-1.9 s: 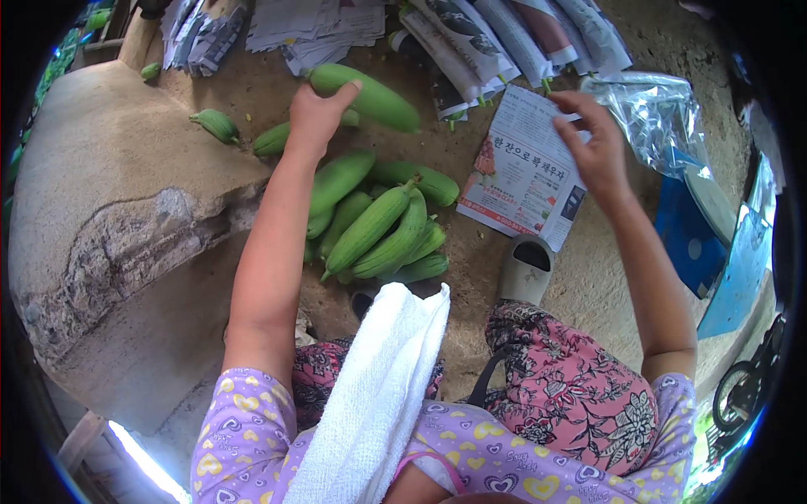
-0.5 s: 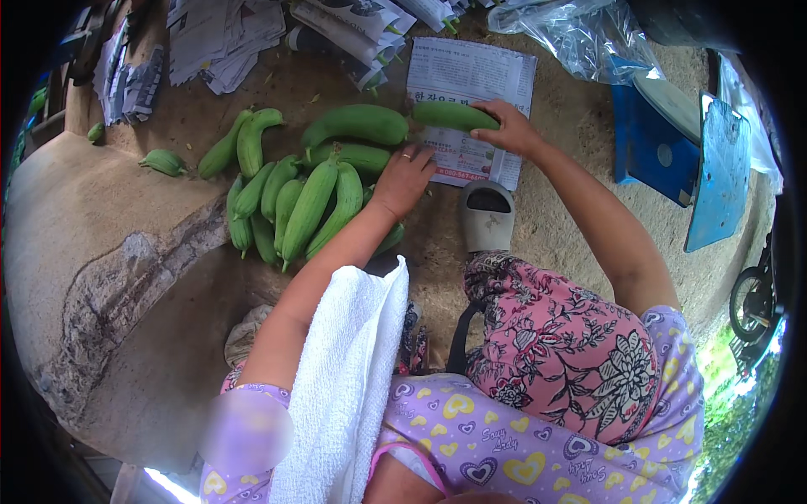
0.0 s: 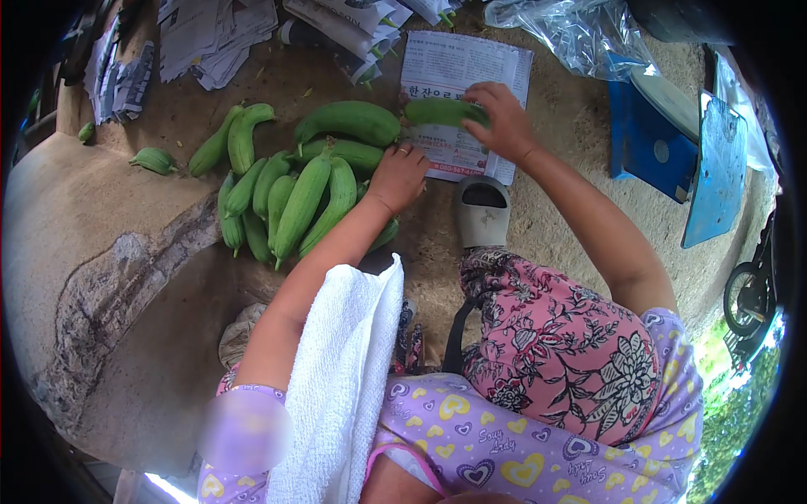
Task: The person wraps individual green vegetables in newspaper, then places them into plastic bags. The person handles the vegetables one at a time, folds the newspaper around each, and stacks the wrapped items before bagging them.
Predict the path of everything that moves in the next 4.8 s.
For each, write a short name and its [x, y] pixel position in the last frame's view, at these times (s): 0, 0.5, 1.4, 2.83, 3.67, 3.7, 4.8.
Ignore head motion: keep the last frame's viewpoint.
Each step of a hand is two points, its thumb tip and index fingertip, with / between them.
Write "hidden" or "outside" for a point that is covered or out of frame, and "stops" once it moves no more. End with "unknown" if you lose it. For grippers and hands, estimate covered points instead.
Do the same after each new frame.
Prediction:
left hand: [421, 177]/[422, 166] [426, 178]/[426, 163] [430, 182]/[432, 168] [438, 170]/[436, 166] [438, 170]/[437, 166] [438, 170]/[437, 166] [442, 91]/[435, 84]
right hand: [465, 125]/[465, 101] [444, 186]/[439, 164] [463, 173]/[460, 165] [468, 171]/[465, 165] [468, 168]/[466, 164] [468, 168]/[467, 164] [461, 133]/[455, 125]

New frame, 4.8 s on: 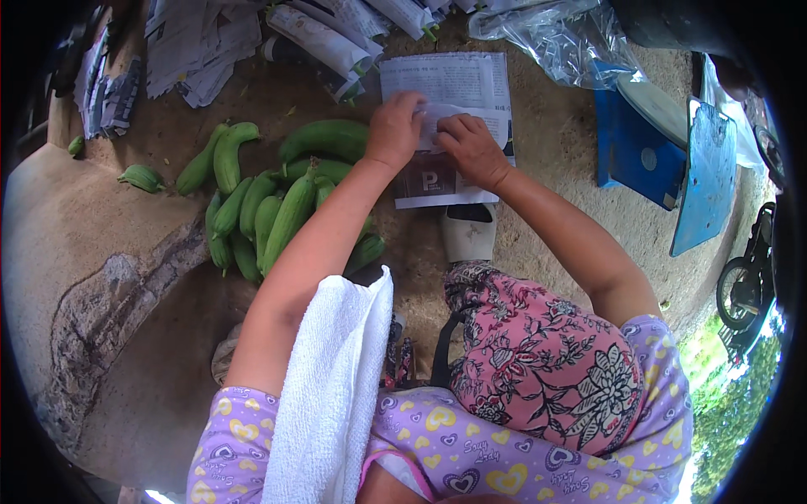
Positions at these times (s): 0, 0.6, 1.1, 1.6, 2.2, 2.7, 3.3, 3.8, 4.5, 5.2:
newspaper wrapping sheet with Korean headline: [448, 106] [427, 126] [404, 117] [313, 9] [327, 32] stops
white towel: [328, 388] [328, 388] [328, 388] [328, 388] [393, 461] outside outside outside outside [461, 498]
left hand: [427, 107]/[420, 100] [420, 128]/[429, 128] [420, 108]/[417, 106] [336, 91]/[351, 57] [372, 475]/[395, 467] outside outside outside outside outside
right hand: [447, 148]/[441, 140] [429, 145]/[433, 121] [437, 147]/[443, 109] [341, 23]/outside [489, 158]/[495, 139] [623, 426]/[663, 415] [310, 491]/[277, 483] [324, 492]/[281, 494] [325, 484]/[287, 482] [332, 496]/[298, 494]

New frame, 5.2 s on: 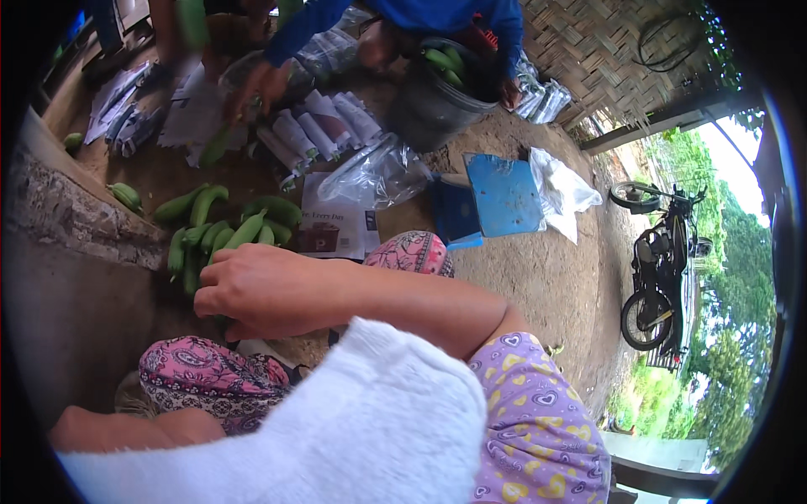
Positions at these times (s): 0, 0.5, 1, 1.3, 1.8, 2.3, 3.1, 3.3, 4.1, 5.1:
white towel: [372, 422] [472, 442] [509, 411] [336, 385] [327, 412] [278, 474] stops
clear plastic bag of wrapped gourds: [262, 83] [262, 83] [262, 83] [262, 83] [262, 83] [262, 83] [262, 83] [262, 83] [262, 83] [229, 62]
left hand: outside outside outside outside [326, 405]/[374, 332] [279, 316]/[269, 224] [262, 304]/[247, 232] [248, 284]/[231, 220] [178, 399]/[184, 391] [214, 180]/[234, 182]
right hand: [238, 336]/[213, 309] [252, 327]/[223, 302] [258, 319]/[230, 294] [265, 318]/[236, 292] [278, 277]/[252, 252] [276, 266]/[258, 238] [269, 280]/[254, 258] [271, 289]/[260, 264] [271, 276]/[255, 246] [213, 135]/[206, 111]

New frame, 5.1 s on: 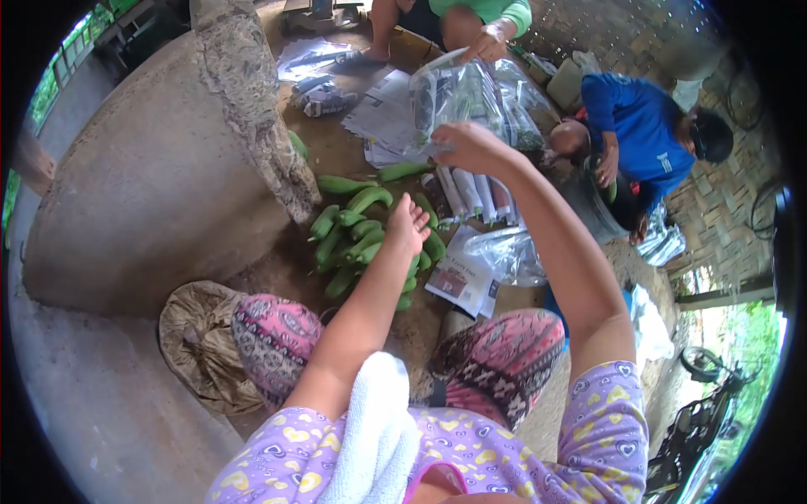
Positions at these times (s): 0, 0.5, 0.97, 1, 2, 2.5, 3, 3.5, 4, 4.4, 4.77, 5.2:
clear plastic bag of wrapped gourds: [462, 107] [452, 134] [474, 188] [478, 192] [630, 318] [622, 316] [618, 313] [620, 306] stops
left hand: [403, 191]/[413, 201] [404, 174]/[437, 167] [431, 195]/[455, 191] [438, 200]/[462, 196] [615, 312]/[600, 311] [599, 305]/[595, 315] [589, 300]/[578, 302] [420, 253]/[413, 236] [411, 276]/[415, 239] [395, 275]/[398, 237] [396, 276]/[400, 238] [391, 271]/[393, 235]
right hand: [437, 161]/[436, 138] [462, 103]/[470, 89] [477, 143]/[493, 141] [480, 154]/[496, 150] [662, 272]/[670, 284] [640, 257]/[647, 262] [632, 276]/[637, 274] [579, 340]/[595, 323] [411, 387]/[410, 366] [411, 386]/[409, 366] [416, 388]/[413, 367] [418, 389]/[416, 369]

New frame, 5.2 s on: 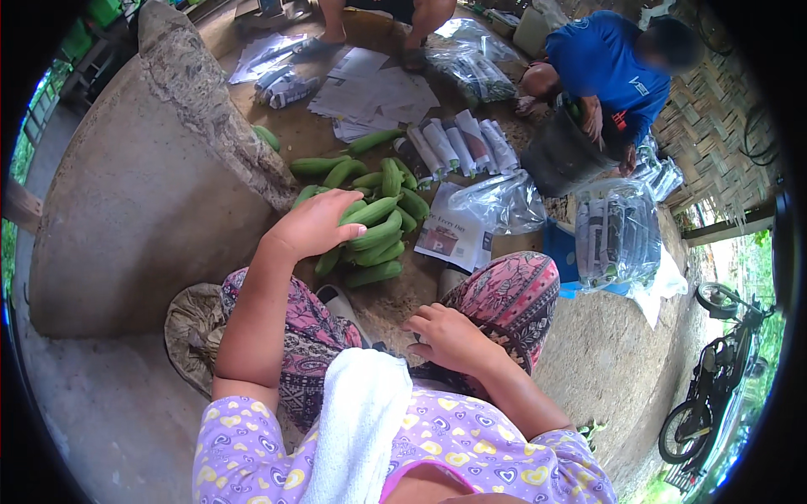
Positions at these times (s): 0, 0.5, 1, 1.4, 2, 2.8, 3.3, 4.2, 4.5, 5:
gourd wrapped in reddish-brown printed newspaper: [473, 139] [473, 139] [473, 139] [473, 139] [473, 139] [473, 139] [471, 136] [488, 152] [612, 213] [655, 227]
left hand: [360, 228]/[358, 194] [353, 230]/[352, 195] [350, 227]/[349, 193] [355, 230]/[355, 196] [351, 232]/[349, 198] [341, 231]/[340, 199] [340, 235]/[339, 204] [352, 232]/[357, 196] [378, 233]/[386, 196] [382, 231]/[382, 204]
right hand: [414, 349]/[408, 328] [410, 352]/[408, 331] [459, 284]/[450, 279] [443, 291]/[434, 290] [542, 225]/[530, 225] [489, 138]/[496, 133] [471, 152]/[483, 142] [490, 173]/[494, 162] [600, 240]/[607, 223] [647, 233]/[661, 238]

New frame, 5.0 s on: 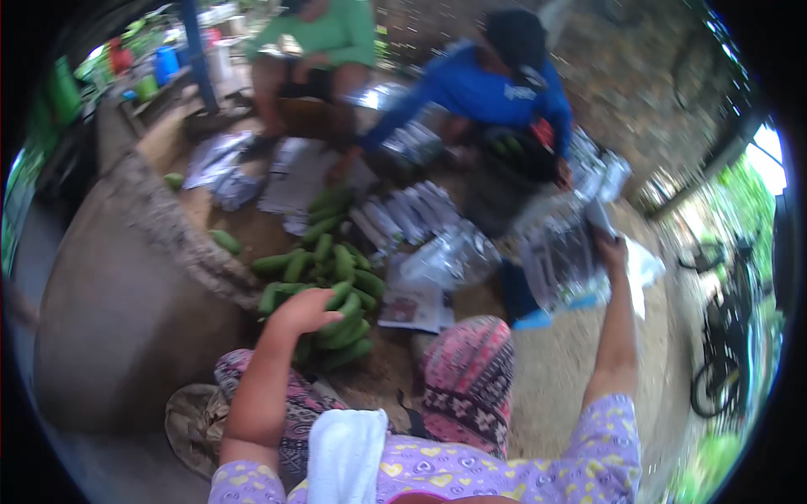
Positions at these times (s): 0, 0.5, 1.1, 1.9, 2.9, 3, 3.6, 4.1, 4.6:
right hand: [598, 239]/[614, 237] [558, 255]/[573, 230] [375, 421]/[348, 394] [380, 402]/[356, 375] [382, 400]/[362, 371] [383, 398]/[364, 370] [382, 393]/[361, 368] [574, 243]/[582, 224] [457, 220]/[456, 207]

